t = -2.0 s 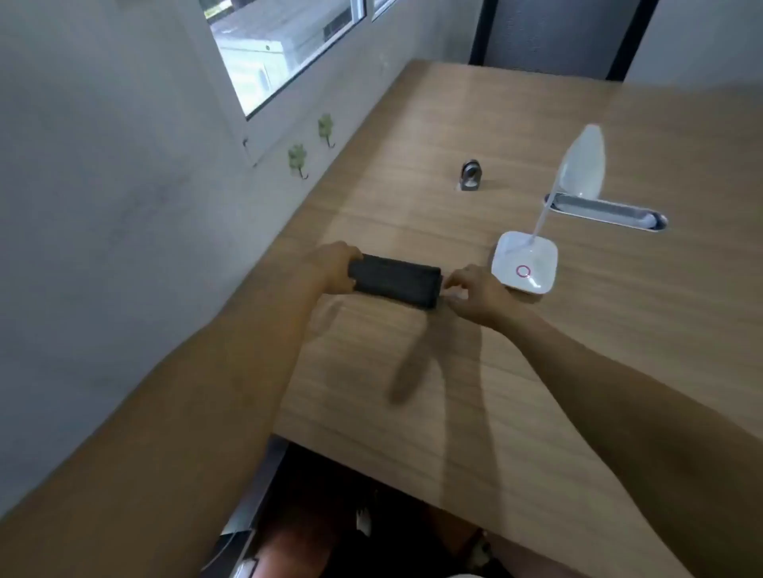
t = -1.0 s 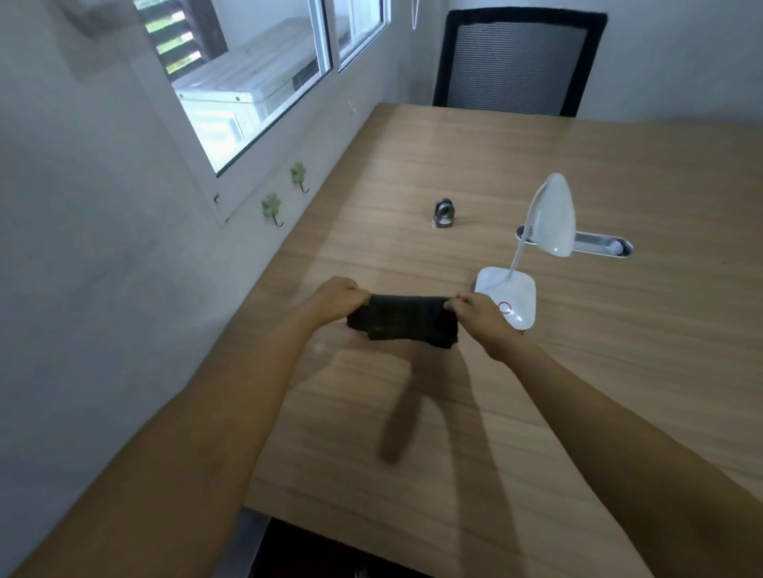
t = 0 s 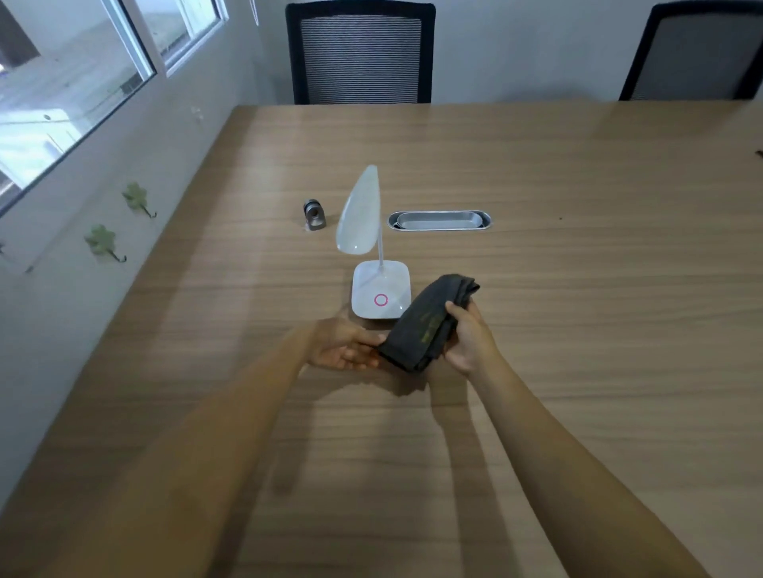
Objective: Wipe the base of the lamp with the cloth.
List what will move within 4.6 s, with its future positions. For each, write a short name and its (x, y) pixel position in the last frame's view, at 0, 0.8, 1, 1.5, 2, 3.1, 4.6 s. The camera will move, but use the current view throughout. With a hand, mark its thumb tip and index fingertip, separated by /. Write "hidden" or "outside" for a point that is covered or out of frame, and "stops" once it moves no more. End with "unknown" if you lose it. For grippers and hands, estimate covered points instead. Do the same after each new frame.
black folded cloth: (427, 322) (422, 311) (415, 310) (401, 289) (394, 296) (397, 308) (404, 316)
left hand: (387, 341)/(387, 348) (372, 312)/(370, 262) (373, 313)/(367, 263) (373, 314)/(370, 265) (373, 316)/(373, 268) (373, 319)/(365, 264) (378, 315)/(360, 272)
right hand: (444, 304)/(443, 288) (402, 280)/(395, 257) (404, 289)/(395, 261) (415, 290)/(390, 272) (393, 313)/(376, 285) (421, 319)/(398, 310) (426, 329)/(405, 304)

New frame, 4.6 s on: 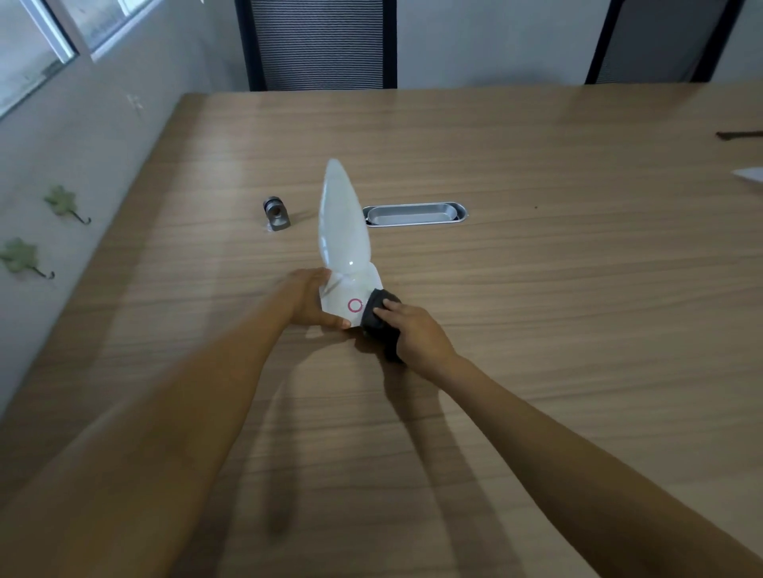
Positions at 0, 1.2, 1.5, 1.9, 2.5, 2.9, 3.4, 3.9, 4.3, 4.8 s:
black folded cloth: (380, 322) (364, 298) (365, 324) (352, 322) (351, 296) (386, 316) (369, 322) (391, 343) (395, 360) (349, 382)
white gooseneck desk lamp: (351, 292) (343, 308) stops
left hand: (352, 324)/(330, 276) (331, 330)/(320, 286) (331, 332)/(318, 287) (328, 340)/(317, 288) (330, 342)/(323, 296) (328, 341)/(319, 287) (329, 338)/(320, 286) (331, 339)/(320, 289) (338, 346)/(314, 311) (305, 368)/(302, 370)
right hand: (404, 335)/(380, 309) (373, 324)/(347, 296) (397, 334)/(370, 302) (377, 352)/(345, 333) (343, 307)/(336, 292) (413, 324)/(388, 301) (401, 350)/(369, 321) (418, 338)/(424, 308) (416, 349)/(407, 354) (370, 360)/(348, 358)

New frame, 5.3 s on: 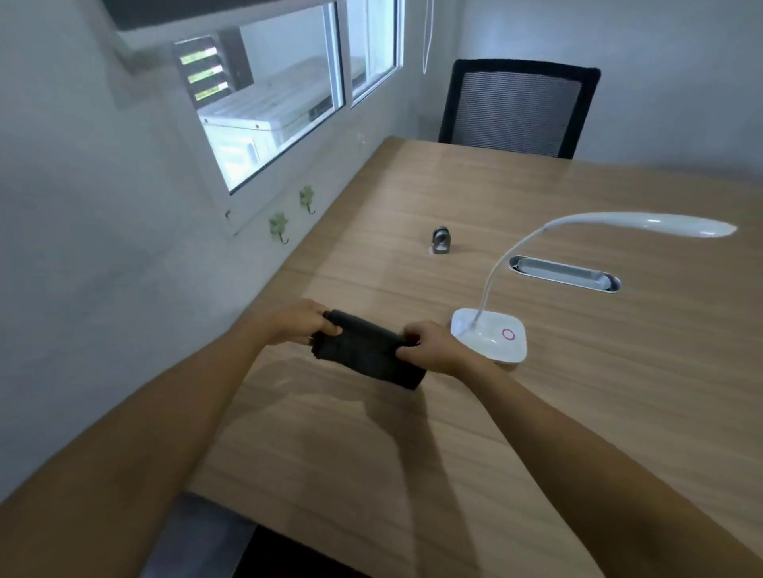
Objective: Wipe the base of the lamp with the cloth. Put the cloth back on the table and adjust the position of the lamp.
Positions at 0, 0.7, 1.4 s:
black folded cloth: (367, 349) (330, 354) (332, 354)
left hand: (338, 331)/(339, 332) (302, 337)/(286, 326) (481, 378)/(469, 341)
right hand: (399, 350)/(400, 351) (377, 339)/(379, 331) (517, 343)/(501, 314)

